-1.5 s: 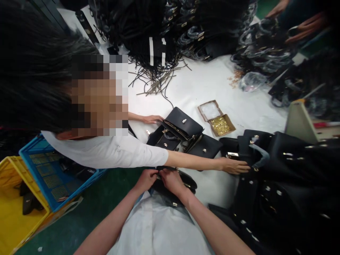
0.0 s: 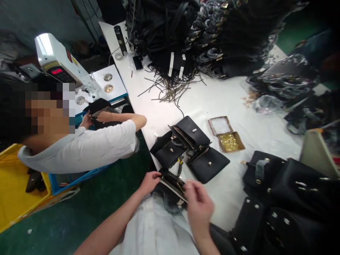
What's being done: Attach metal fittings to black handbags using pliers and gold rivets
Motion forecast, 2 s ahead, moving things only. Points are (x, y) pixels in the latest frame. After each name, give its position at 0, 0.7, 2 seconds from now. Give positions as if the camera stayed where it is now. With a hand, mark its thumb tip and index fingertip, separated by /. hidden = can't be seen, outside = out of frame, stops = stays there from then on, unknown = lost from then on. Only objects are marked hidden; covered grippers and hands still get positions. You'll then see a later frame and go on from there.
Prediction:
right hand: (184, 188)/(181, 186) (169, 180)/(167, 180) (168, 177)/(166, 175)

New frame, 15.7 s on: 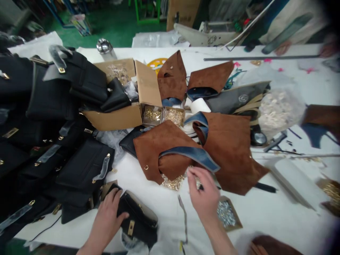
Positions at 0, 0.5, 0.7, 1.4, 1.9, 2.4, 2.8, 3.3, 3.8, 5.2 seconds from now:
small black handbag: (137, 220) (140, 187) stops
left hand: (124, 207)/(122, 189) (165, 133)/(165, 119) (176, 129)/(174, 119) (176, 132)/(172, 128) (176, 124)/(174, 125) (174, 123)/(175, 121) (173, 123)/(175, 116) (173, 123)/(175, 116) (173, 123)/(174, 115) (171, 125)/(172, 115)
right hand: (190, 175)/(188, 169) (171, 131)/(168, 126) (181, 119)/(178, 115) (178, 117)/(180, 110) (179, 107)/(181, 103) (183, 99)/(183, 99) (183, 98)/(183, 98) (183, 98)/(182, 99) (180, 107)/(179, 105) (183, 100)/(180, 97)

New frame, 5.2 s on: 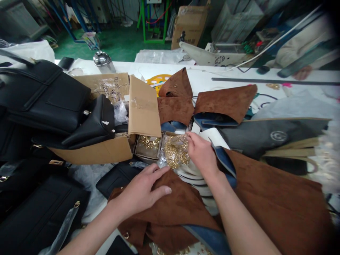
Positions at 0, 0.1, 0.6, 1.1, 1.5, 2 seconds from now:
brown suede bag piece with blue lining: (166, 211) (166, 211) (165, 210) (154, 223) (145, 251) (140, 233)
left hand: (171, 190)/(172, 167) (170, 190)/(171, 167) (167, 192)/(170, 168) (157, 202)/(162, 184) (145, 233)/(147, 195) (139, 217)/(145, 196)
right hand: (190, 139)/(185, 132) (189, 138)/(187, 132) (182, 150)/(180, 151) (177, 158)/(173, 157) (158, 160)/(156, 159) (152, 158)/(153, 161)

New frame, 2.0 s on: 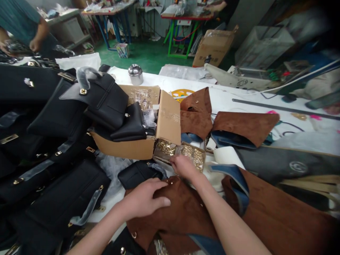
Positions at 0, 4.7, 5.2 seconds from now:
brown suede bag piece with blue lining: (170, 215) (156, 217) (156, 217)
right hand: (173, 161)/(173, 165) (158, 176)/(157, 171) (159, 162)/(164, 159)

